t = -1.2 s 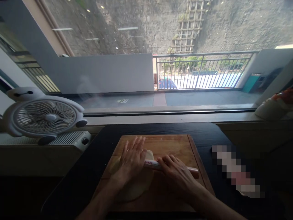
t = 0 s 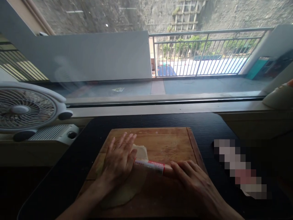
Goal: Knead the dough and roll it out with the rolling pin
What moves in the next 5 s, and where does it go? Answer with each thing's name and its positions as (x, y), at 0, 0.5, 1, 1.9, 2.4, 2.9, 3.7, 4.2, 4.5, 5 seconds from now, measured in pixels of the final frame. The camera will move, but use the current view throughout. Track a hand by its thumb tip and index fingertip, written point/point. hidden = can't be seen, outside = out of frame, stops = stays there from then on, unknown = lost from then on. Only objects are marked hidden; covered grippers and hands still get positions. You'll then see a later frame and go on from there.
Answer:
flat round sheet of pale dough: (126, 178) (126, 178) (126, 178) (120, 177) (129, 159) (132, 162) stops
wooden rolling pin with red and white label: (155, 167) (155, 167) (158, 158) (167, 142) (166, 142) (153, 151) (152, 134) (149, 132) (148, 137) (147, 136)
left hand: (134, 150)/(136, 135) (136, 149)/(137, 136) (140, 137)/(141, 128) (134, 151)/(132, 148) (121, 142)/(121, 140) (139, 132)/(139, 126) (136, 118)/(137, 118) (135, 115)/(134, 116) (135, 136)/(136, 128) (133, 133)/(136, 128)
right hand: (179, 177)/(170, 164) (183, 176)/(173, 163) (183, 171)/(172, 158) (184, 156)/(181, 149) (182, 158)/(179, 151) (166, 156)/(161, 148) (164, 129)/(165, 130) (159, 123)/(162, 124) (159, 134)/(161, 128) (157, 132)/(160, 128)

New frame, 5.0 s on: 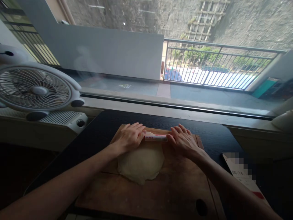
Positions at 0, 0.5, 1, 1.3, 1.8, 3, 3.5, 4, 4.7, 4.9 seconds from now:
flat round sheet of pale dough: (141, 159) (141, 159) (141, 159) (141, 159) (141, 159) (144, 163) (136, 167) stops
wooden rolling pin with red and white label: (157, 137) (155, 139) (155, 141) (154, 133) (157, 133) (177, 154) (162, 155) (163, 149) (162, 137) (163, 143)
left hand: (145, 132)/(146, 128) (143, 132)/(143, 124) (141, 137)/(141, 130) (143, 123)/(141, 119) unknown
right hand: (168, 135)/(170, 131) (166, 136)/(168, 129) (164, 141)/(167, 130) (162, 128)/(165, 124) (160, 131)/(164, 126) (195, 171)/(193, 170) (172, 159)/(171, 157) (176, 155)/(174, 145) (171, 134)/(174, 129) (171, 146)/(173, 136)

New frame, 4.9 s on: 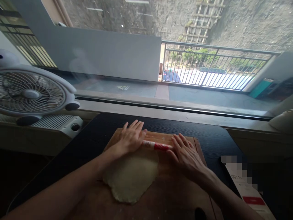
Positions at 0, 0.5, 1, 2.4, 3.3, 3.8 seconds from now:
flat round sheet of pale dough: (132, 174) (132, 174) (135, 173) (140, 182) stops
wooden rolling pin with red and white label: (161, 147) (159, 141) (175, 150) (161, 148) (160, 151) (165, 155)
left hand: (146, 130)/(144, 123) (144, 117)/(144, 118) (136, 150)/(129, 146) (148, 132)/(145, 127) (148, 142)/(147, 131) (149, 144)/(149, 133)
right hand: (169, 150)/(171, 138) (168, 142)/(170, 135) (189, 165)/(186, 160) (174, 150)/(177, 140) (172, 161)/(176, 144) (174, 169)/(177, 149)

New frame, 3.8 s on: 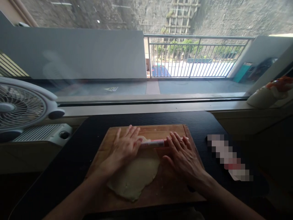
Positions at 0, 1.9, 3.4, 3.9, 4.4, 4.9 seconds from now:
flat round sheet of pale dough: (135, 170) (149, 151) (140, 160) stops
wooden rolling pin with red and white label: (157, 144) (171, 133) (156, 136) (155, 134) (155, 132) (156, 130)
left hand: (141, 137)/(140, 128) (132, 139)/(132, 140) (114, 156)/(115, 150) (116, 159)/(116, 153) (115, 160)/(115, 153) (117, 157)/(119, 152)
right hand: (165, 154)/(167, 137) (184, 143)/(183, 140) (132, 123)/(137, 122) (132, 124)/(136, 121) (135, 120)/(138, 118) (138, 116)/(140, 114)

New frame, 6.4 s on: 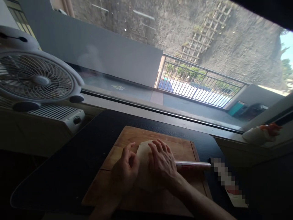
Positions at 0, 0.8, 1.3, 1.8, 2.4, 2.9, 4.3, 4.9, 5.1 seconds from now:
flat round sheet of pale dough: (151, 167) (152, 165) (153, 167) (151, 166) (151, 165) (151, 165) (152, 166) (159, 157) (155, 162)
wooden rolling pin with red and white label: (179, 164) (180, 162) (176, 165) (178, 164) (172, 152) (173, 153) (171, 151) (187, 150) (184, 159)
left hand: (138, 157)/(134, 144) (137, 157)/(135, 144) (137, 157)/(135, 144) (136, 157)/(134, 145) (138, 156)/(135, 145) (137, 156)/(134, 145) (137, 156)/(135, 145) (149, 137)/(146, 132) (141, 151)/(139, 144)
right hand: (152, 149)/(149, 141) (149, 134)/(150, 129) (144, 137)/(145, 132) (155, 142)/(157, 147) (151, 142)/(151, 135) (148, 141)/(148, 136) (143, 136)/(144, 130) (177, 135)/(175, 141) (171, 145)/(170, 150)

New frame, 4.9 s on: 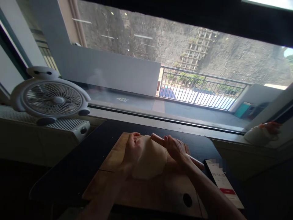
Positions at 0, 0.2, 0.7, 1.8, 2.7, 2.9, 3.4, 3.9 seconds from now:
flat round sheet of pale dough: (149, 158) (146, 163) (143, 164) (144, 162) (144, 163) (146, 164) (152, 153) (146, 159)
wooden rolling pin with red and white label: (177, 151) (174, 159) (167, 155) (165, 151) (165, 151) (165, 145) (179, 151) (167, 146)
left hand: (140, 140)/(139, 136) (133, 153)/(133, 147) (129, 158)/(130, 150) (131, 157)/(131, 149) (131, 157)/(131, 150) (130, 157)/(130, 148) (142, 141)/(140, 136) (134, 159)/(132, 149)
right hand: (166, 137)/(167, 144) (160, 147)/(161, 152) (146, 142)/(145, 138) (144, 141)/(144, 139) (144, 137)/(145, 136) (149, 129)/(150, 131) (168, 135)/(167, 141) (148, 131)/(150, 132)

